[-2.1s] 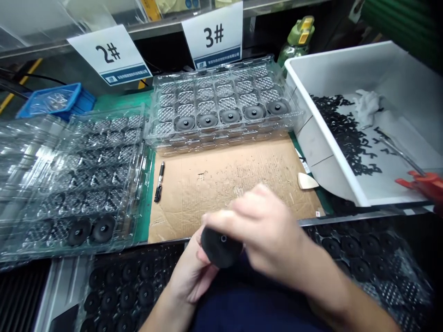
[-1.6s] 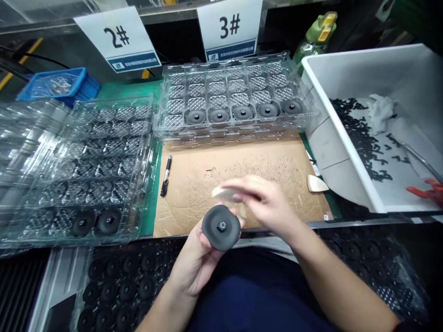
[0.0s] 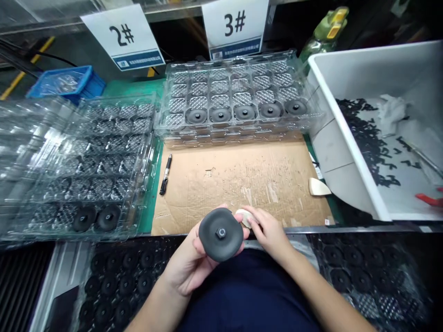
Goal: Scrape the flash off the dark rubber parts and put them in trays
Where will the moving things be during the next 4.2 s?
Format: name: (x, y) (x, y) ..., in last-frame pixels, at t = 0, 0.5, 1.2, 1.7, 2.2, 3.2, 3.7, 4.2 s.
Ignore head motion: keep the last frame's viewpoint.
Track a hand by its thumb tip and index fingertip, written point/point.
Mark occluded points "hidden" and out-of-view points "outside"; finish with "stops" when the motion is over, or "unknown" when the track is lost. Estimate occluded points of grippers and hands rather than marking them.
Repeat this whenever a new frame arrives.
dark round rubber part: (221, 234) (226, 231) (224, 235) (215, 244) (219, 243) (217, 232) (223, 234) (211, 240)
cream wedge-shaped sponge: (244, 218) (248, 222) (287, 211) (209, 220) (215, 218) (239, 210) (229, 218) (229, 260)
left hand: (206, 242)/(224, 210) (223, 231)/(226, 205) (213, 253)/(221, 206) (217, 240)/(218, 216) (207, 250)/(225, 218) (207, 236)/(219, 213) (214, 234)/(221, 209) (208, 249)/(215, 212)
right hand: (253, 216)/(245, 207) (253, 224)/(232, 214) (293, 214)/(288, 191) (223, 249)/(205, 224) (242, 221)/(218, 211) (247, 213)/(234, 203) (248, 232)/(232, 205) (237, 265)/(213, 252)

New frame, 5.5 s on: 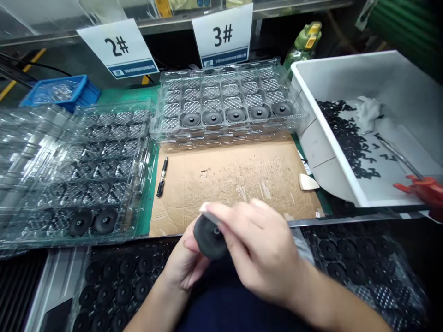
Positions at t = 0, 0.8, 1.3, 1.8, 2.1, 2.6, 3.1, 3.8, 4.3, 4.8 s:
dark round rubber part: hidden (206, 221) (209, 227) (214, 232) (216, 236) (222, 239) (216, 238) (211, 220) (211, 230) (210, 245)
cream wedge-shaped sponge: (210, 213) (205, 227) (205, 218) (226, 188) (227, 200) (230, 221) (189, 224) (198, 232) (229, 224) (186, 228)
right hand: (229, 243)/(208, 223) (208, 234)/(189, 219) (228, 239)/(202, 225) (236, 203)/(217, 190) (240, 215)/(230, 211) (240, 223)/(213, 223) (225, 229)/(195, 225) (216, 243)/(196, 225) (238, 237)/(216, 225) (217, 226)/(192, 220)

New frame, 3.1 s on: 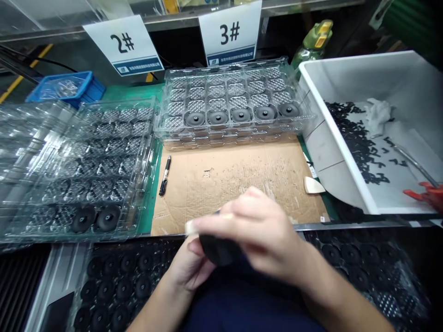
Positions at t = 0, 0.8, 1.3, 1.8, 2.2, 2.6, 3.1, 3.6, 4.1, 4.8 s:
dark round rubber part: (220, 242) (214, 222) (214, 233) (213, 248) (193, 236) (198, 226) (190, 231) (203, 250) (203, 268) (52, 220)
cream wedge-shaped sponge: (193, 227) (202, 235) (233, 228) (190, 230) (219, 197) stops
left hand: (211, 236)/(230, 218) (202, 232)/(211, 205) (198, 243)/(213, 208) (199, 249)/(228, 216) (166, 234)/(204, 213) (180, 244)/(165, 200) (203, 250)/(161, 195) (214, 282)/(198, 197) (205, 254)/(196, 260) (45, 222)/(33, 217)
right hand: (231, 234)/(200, 229) (221, 247)/(201, 229) (243, 242)/(221, 229) (222, 230)/(197, 223) (226, 200)/(219, 190) (226, 210)/(218, 203) (207, 231)/(202, 218) (214, 260)/(209, 252) (249, 210)/(244, 206) (258, 197)/(250, 198)

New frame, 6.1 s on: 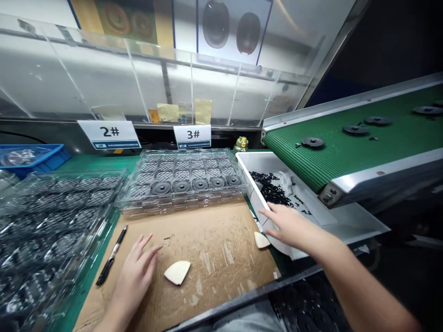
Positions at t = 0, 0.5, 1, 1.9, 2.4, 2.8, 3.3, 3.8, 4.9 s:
dark round rubber part: (313, 143) (307, 141) (248, 210) (201, 286) (182, 324) outside outside outside (168, 313)
left hand: (156, 256)/(161, 249) (155, 257)/(162, 250) (156, 257)/(164, 248) (183, 302)/(177, 262) outside/(186, 275) outside/(178, 285) outside/(185, 296) outside/(185, 290) outside/(171, 286)
right hand: (266, 228)/(259, 212) (312, 115)/(314, 131) (248, 208)/(241, 194) (217, 259)/(190, 273) (197, 282)/(169, 310) (194, 323)/(190, 307) outside outside (195, 317)/(194, 315)

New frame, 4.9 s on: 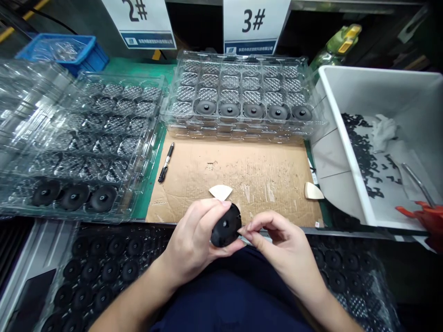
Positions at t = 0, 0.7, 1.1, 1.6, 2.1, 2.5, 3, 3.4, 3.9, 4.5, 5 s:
cream wedge-shaped sponge: (221, 192) (221, 192) (221, 192) (221, 192) (221, 192) (221, 192) (221, 192) (213, 195) (232, 213) (230, 246) (256, 224)
dark round rubber part: (226, 225) (227, 227) (227, 226) (225, 224) (227, 225) (226, 222) (221, 258) (188, 217) (196, 210) (221, 222) (243, 225)
left hand: (237, 241)/(231, 206) (238, 242)/(232, 208) (238, 240)/(231, 207) (238, 239)/(231, 206) (240, 239)/(231, 204) (240, 246)/(223, 199) (215, 246)/(239, 249) (172, 219)/(187, 200) (183, 215)/(197, 191) (224, 230)/(225, 195) (236, 246)/(249, 203)
right hand: (247, 234)/(248, 233) (247, 233)/(247, 234) (246, 234)/(246, 229) (245, 232)/(246, 229) (246, 232)/(248, 232) (261, 226)/(257, 217) (221, 235)/(222, 245) (217, 197)/(213, 189) (234, 213)/(226, 204) (228, 239)/(209, 224) (266, 250)/(240, 234)

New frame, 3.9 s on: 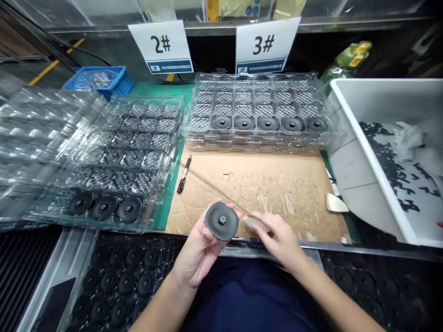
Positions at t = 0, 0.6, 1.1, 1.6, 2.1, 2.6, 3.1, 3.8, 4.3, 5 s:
cream wedge-shaped sponge: (255, 224) (290, 264) (326, 243) (295, 197) (268, 223) (266, 204) (269, 199) (284, 261) (300, 244) (271, 231)
dark round rubber part: (221, 221) (251, 234) (276, 238) (265, 243) (250, 225) (253, 238) (253, 236) (244, 231) (244, 238) (247, 241)
left hand: (212, 226)/(220, 201) (257, 242)/(251, 207) (275, 260)/(277, 215) (256, 249)/(266, 217) (240, 232)/(251, 203) (249, 243)/(250, 219) (252, 240)/(253, 216) (253, 241)/(248, 208) (238, 250)/(245, 210) (246, 251)/(252, 215)
right hand: (256, 224)/(247, 215) (264, 253)/(245, 236) (309, 266)/(279, 248) (285, 212)/(265, 199) (267, 226)/(259, 216) (264, 228)/(238, 220) (274, 214)/(253, 202) (260, 257)/(238, 238) (300, 253)/(268, 241) (273, 242)/(241, 234)

